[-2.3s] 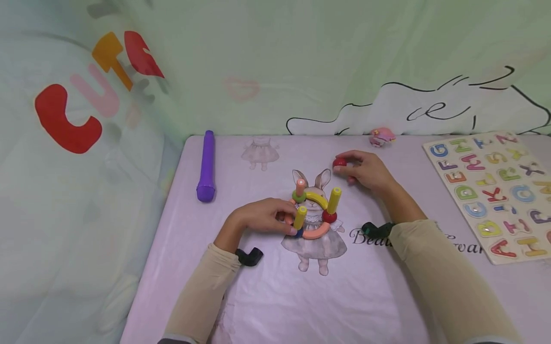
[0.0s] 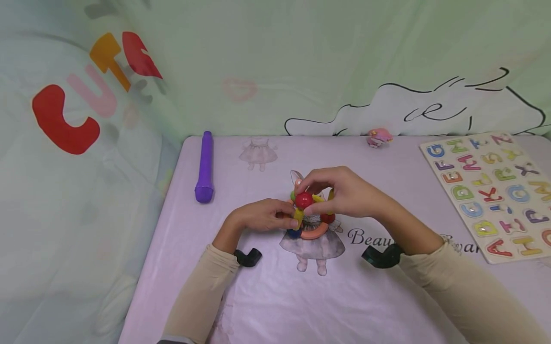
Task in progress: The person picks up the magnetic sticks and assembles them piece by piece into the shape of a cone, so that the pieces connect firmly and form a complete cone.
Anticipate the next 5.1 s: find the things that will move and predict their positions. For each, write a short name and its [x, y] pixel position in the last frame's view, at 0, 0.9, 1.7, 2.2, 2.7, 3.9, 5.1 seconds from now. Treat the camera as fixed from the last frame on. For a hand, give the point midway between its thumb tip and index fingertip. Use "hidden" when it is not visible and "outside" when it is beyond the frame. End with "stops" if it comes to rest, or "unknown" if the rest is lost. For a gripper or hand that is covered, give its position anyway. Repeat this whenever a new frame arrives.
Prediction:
red magnetic ball: [304, 201] [302, 203] [305, 196] [305, 200] [305, 198] [306, 198] [320, 186]
straight yellow magnetic stick: [298, 217] [298, 219] [299, 213] [299, 216] [299, 216] [299, 215] [322, 207]
straight yellow magnetic stick: [331, 196] [331, 196] [331, 196] [329, 202] [323, 204] [320, 207] hidden
ring of curved magnetic sticks and balls: [309, 215] [309, 215] [309, 215] [309, 215] [309, 215] [309, 215] [316, 206]
left hand: [308, 226] [309, 226] [309, 225] [309, 224] [310, 223] [311, 223] [308, 201]
right hand: [314, 205] [313, 207] [346, 190] [343, 200] [335, 203] [329, 207] [342, 184]

